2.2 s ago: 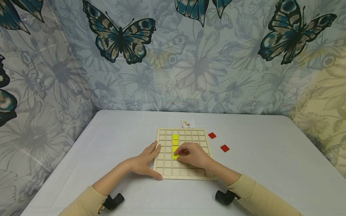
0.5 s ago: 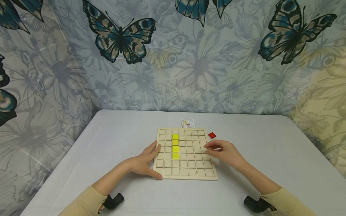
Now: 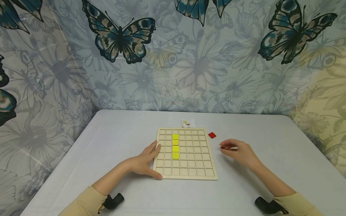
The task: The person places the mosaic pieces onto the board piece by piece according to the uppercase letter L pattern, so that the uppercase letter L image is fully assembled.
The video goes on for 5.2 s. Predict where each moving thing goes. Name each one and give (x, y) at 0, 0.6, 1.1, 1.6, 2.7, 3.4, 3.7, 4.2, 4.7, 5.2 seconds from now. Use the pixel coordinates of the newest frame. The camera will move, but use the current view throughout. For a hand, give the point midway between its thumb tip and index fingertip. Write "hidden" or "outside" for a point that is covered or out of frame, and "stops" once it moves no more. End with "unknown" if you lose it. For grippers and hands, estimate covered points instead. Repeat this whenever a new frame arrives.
red square mosaic tile: (225, 148) (225, 147) (224, 148) (223, 148) (216, 148) (197, 152) (191, 154) (184, 154) stops
right hand: (226, 148) (230, 149) (229, 149) (229, 149) (222, 148) (203, 154) (197, 156) (190, 156) stops

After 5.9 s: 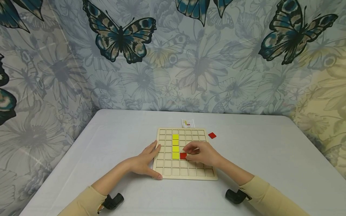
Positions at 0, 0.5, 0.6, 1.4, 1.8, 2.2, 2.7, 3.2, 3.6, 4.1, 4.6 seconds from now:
red square mosaic tile: (212, 136) (212, 136) (212, 136) (212, 136) (212, 135) (212, 135) (212, 135) (212, 135) (213, 135) (212, 134) (204, 139)
right hand: (189, 155) (197, 146) (199, 145) (213, 135) (217, 134) (218, 134) (218, 135) (218, 135) (219, 135) (219, 135) (211, 140)

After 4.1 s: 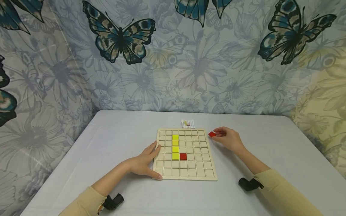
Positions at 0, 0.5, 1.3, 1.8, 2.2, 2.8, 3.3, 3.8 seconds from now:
red square mosaic tile: (212, 134) (204, 139) (192, 153) (191, 155) stops
right hand: (218, 135) (210, 140) (198, 155) (197, 157) stops

